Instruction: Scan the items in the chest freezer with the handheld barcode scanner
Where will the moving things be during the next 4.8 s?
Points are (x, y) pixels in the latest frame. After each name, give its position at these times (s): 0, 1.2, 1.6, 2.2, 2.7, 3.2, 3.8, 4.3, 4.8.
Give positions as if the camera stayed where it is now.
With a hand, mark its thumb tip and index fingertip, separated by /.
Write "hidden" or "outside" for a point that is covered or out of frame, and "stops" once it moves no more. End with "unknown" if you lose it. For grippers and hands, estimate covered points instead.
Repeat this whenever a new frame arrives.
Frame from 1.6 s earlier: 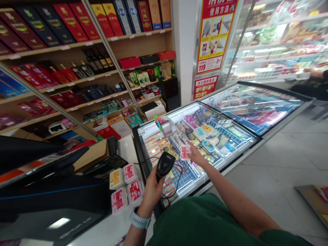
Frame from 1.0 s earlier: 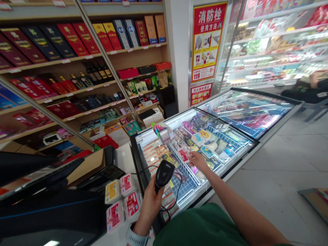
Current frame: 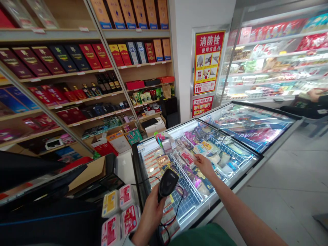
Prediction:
small white tub with pink-red label: (188, 158) (185, 154) (186, 155) (186, 154) (185, 155) (185, 155) (194, 157) (217, 162) (210, 164)
left hand: (164, 196)/(164, 181) (164, 195)/(165, 180) (165, 194)/(166, 180) (166, 194)/(166, 180) (167, 194)/(167, 180) (168, 194)/(168, 181) (169, 196)/(169, 182) stops
right hand: (195, 161)/(193, 157) (193, 157)/(191, 153) (193, 157)/(191, 153) (193, 157)/(192, 153) (192, 157)/(190, 153) (192, 158)/(190, 154) (201, 161)/(200, 157) (221, 165)/(220, 163) (215, 165)/(217, 163)

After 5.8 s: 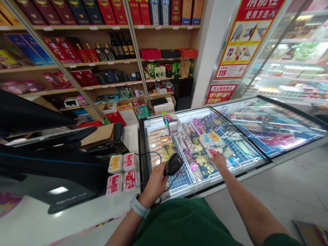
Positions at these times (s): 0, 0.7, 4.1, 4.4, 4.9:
black handheld barcode scanner: (173, 165) (172, 165) (164, 167) stops
small white tub with pink-red label: (129, 161) (129, 161) (170, 154) (174, 157) (180, 153)
left hand: (167, 175)/(171, 162) (165, 177)/(169, 163) (160, 179)/(160, 165) stops
right hand: (211, 158)/(217, 153) (210, 160)/(216, 155) (173, 156)/(173, 158) (178, 155)/(177, 156) (182, 155)/(183, 156)

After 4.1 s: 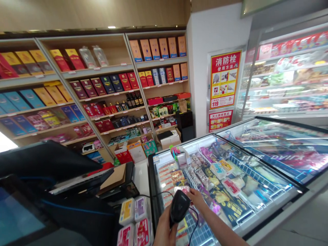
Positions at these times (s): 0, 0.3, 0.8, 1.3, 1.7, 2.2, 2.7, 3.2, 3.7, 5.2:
black handheld barcode scanner: (179, 206) (180, 206) (179, 206) (180, 205) (180, 205) (181, 205) (182, 204) (183, 204) (184, 204) (186, 205)
small white tub with pink-red label: (183, 191) (189, 194) (194, 189) (196, 188) (199, 182) (199, 175) (199, 173) (198, 173) (198, 173) hidden
left hand: (177, 223)/(175, 204) (176, 221)/(175, 203) (176, 221)/(174, 202) (177, 219)/(175, 201) (176, 220)/(176, 202) (178, 219)/(177, 202) (177, 218)/(178, 201) (179, 218)/(180, 201) (179, 220)/(180, 202) (182, 218)/(183, 202)
right hand: (186, 193)/(187, 196) (192, 192)/(191, 192) (196, 191)/(197, 192) (199, 186)/(198, 186) (201, 187)/(201, 186) (207, 178)/(205, 178) (206, 176)/(204, 173) stops

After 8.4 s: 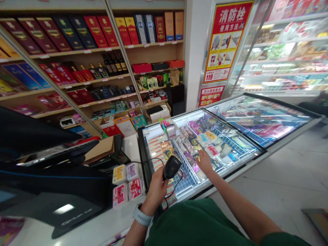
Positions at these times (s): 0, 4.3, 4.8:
small white tub with red label: (135, 189) (177, 162) (181, 160)
right hand: (197, 157)/(198, 150) (180, 168)/(180, 165) (187, 162)/(186, 159)

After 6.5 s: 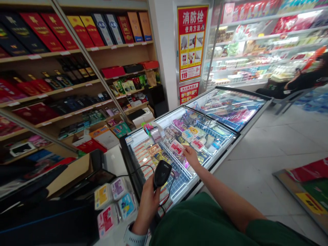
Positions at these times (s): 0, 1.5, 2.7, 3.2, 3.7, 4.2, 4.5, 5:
small white tub with red label: (177, 148) (174, 144) (174, 145) (177, 145) (195, 143) stops
right hand: (183, 150)/(182, 146) (182, 147)/(179, 143) (181, 147)/(178, 143) (183, 147)/(182, 143) (200, 143)/(201, 143) (203, 144)/(204, 145) (203, 145)/(203, 145) (195, 147)/(201, 140)

